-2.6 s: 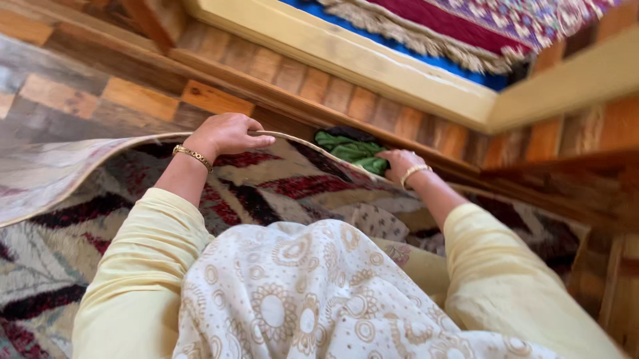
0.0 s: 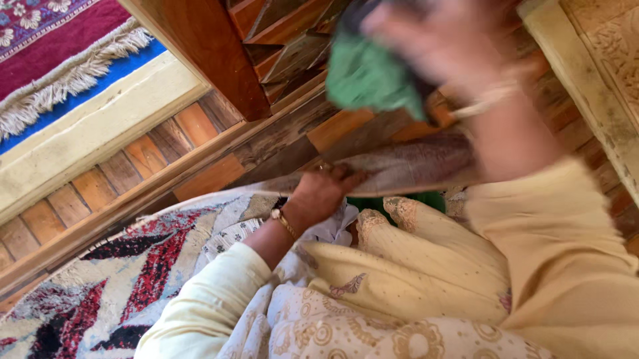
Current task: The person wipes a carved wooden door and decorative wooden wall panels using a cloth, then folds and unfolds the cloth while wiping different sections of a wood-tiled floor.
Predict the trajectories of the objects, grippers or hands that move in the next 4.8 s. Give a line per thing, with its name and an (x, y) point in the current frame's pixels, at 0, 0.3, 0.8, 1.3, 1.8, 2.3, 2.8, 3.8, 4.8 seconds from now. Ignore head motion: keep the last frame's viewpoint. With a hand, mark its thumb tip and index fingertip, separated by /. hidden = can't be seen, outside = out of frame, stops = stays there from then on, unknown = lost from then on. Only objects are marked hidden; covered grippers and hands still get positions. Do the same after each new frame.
green and dark grey cleaning cloth: (377, 68) (291, 131) (365, 93) (330, 98) (416, 64) (430, 86) (444, 90) (413, 76) (331, 113)
red, black and beige chevron rug: (180, 264) (186, 250) (208, 233) (215, 223) (230, 205) (231, 200) (229, 195) (234, 178) (209, 207)
left hand: (342, 190)/(366, 171) (343, 208)/(366, 192) (340, 195)/(362, 175) (336, 195)/(359, 175) (341, 182)/(363, 161) (334, 179)/(354, 159) (324, 182)/(349, 163) (330, 168)/(354, 152) (323, 192)/(349, 179)
right hand: (394, 28)/(398, 17) (297, 167)/(269, 151) (361, 106)/(352, 84) (331, 136)/(312, 106) (409, 58)/(433, 25) (433, 91)/(446, 65) (418, 76)/(442, 55) (390, 62)/(406, 45) (316, 135)/(311, 101)

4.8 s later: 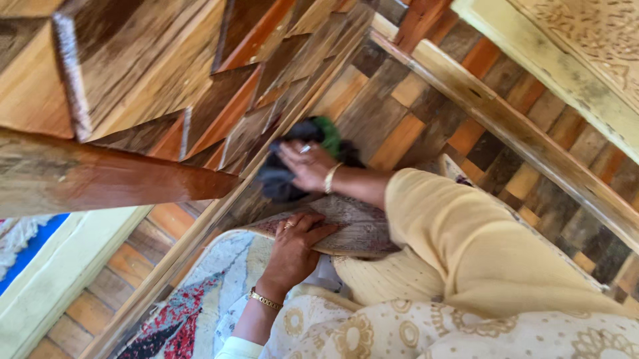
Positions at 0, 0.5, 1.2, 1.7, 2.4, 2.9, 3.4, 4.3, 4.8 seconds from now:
green and dark grey cleaning cloth: (303, 155) (358, 109) (359, 112) (381, 98) (491, 156) (410, 57) (326, 110) (180, 271) (163, 247)
red, black and beige chevron rug: (205, 304) (207, 311) (211, 312) (211, 274) (221, 259) outside stops
left hand: (314, 248)/(336, 227) (315, 246)/(337, 223) (311, 242)/(335, 217) (311, 240)/(332, 216) (314, 209)/(305, 175) (299, 217)/(287, 186) (263, 235)/(228, 205) (98, 309)/(108, 280) (119, 293)/(118, 295)
right hand: (295, 180)/(280, 149) (334, 120)/(334, 83) (343, 117)/(337, 91) (362, 103)/(367, 68) (479, 164)/(516, 154) (429, 39)/(419, 29) (327, 64)/(286, 56) (201, 233)/(184, 217) (170, 236)/(147, 204)

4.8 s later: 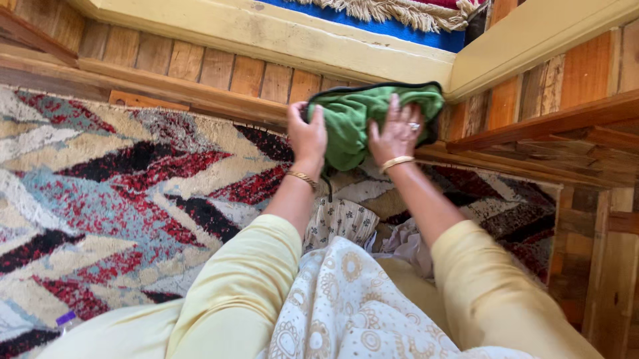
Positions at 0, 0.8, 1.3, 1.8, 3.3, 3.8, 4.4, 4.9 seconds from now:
green and dark grey cleaning cloth: (367, 122) (361, 109) (335, 84) (330, 73) (183, 36) (228, 58) (131, 77) (235, 104)
left hand: (318, 107)/(310, 106) (341, 104)/(338, 79) (312, 79)/(302, 57) (313, 100)/(304, 79) (135, 57)/(118, 35) (176, 89)/(168, 65) (94, 88)/(83, 74) (197, 127)/(201, 111)
right hand: (371, 121)/(398, 91) (370, 113)/(397, 89) (333, 49)/(350, 34) (327, 62)/(341, 30) (203, 44)/(220, 2) (241, 60)/(251, 24) (131, 81)/(106, 51) (254, 117)/(246, 75)

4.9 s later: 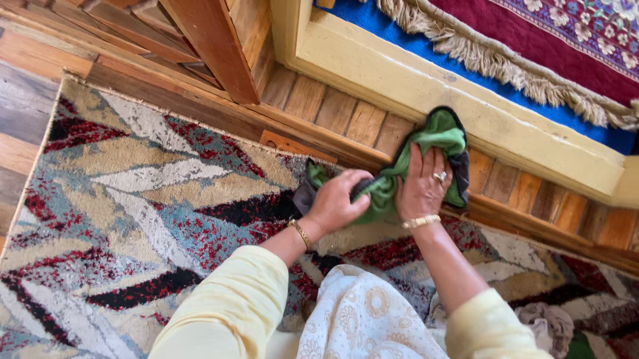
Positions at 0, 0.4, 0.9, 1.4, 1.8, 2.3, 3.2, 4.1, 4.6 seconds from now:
green and dark grey cleaning cloth: (401, 175) (355, 151) (299, 175) (398, 212) (494, 257) (526, 264) (305, 213) (203, 147) (143, 142)
left hand: (368, 197)/(369, 178) (330, 186)/(328, 172) (279, 199)/(276, 193) (412, 235)/(408, 216) (533, 278)/(532, 259) (553, 298)/(551, 275) (304, 201)/(305, 184) (113, 149)/(119, 132) (60, 143)/(60, 136)
right hand: (400, 180)/(417, 144) (359, 160)/(342, 131) (287, 167)/(280, 141) (408, 217)/(411, 195) (499, 246)/(504, 236) (528, 242)/(534, 240) (339, 154)/(331, 143) (245, 113)/(263, 83) (157, 98)/(125, 55)

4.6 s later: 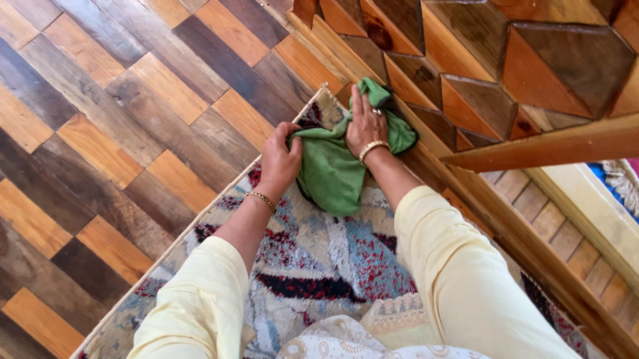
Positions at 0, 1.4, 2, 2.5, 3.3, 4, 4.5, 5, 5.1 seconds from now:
green and dark grey cleaning cloth: (341, 155) (313, 120) (282, 90) (255, 70) outside outside outside outside outside
left hand: (298, 134)/(297, 127) (315, 139)/(290, 122) (248, 76)/(248, 60) (192, 29)/(193, 21) outside outside outside outside outside
right hand: (356, 122)/(358, 83) (275, 79)/(273, 35) (281, 76)/(284, 69) (280, 75)/(302, 45) (197, 19)/outside outside outside outside outside

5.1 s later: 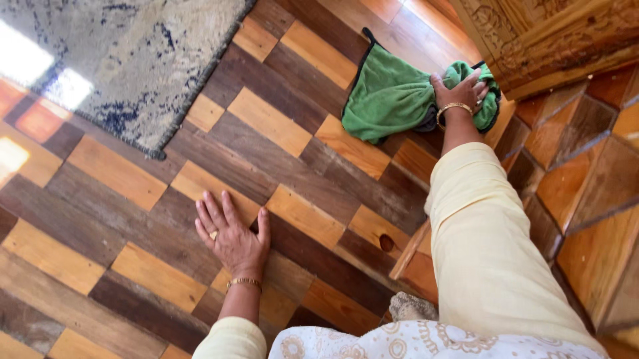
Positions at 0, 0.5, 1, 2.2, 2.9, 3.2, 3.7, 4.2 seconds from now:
green and dark grey cleaning cloth: (414, 95) (365, 80) (421, 103) (456, 76) outside outside outside (408, 9)
left hand: (263, 209)/(223, 191) (266, 213)/(224, 194) (266, 209)/(223, 191) (277, 105)/(253, 73) stops
right hand: (431, 78)/(483, 69) (375, 13)/outside (460, 107)/(476, 100) (458, 74)/(471, 84) (375, 6)/outside outside outside (373, 8)/outside

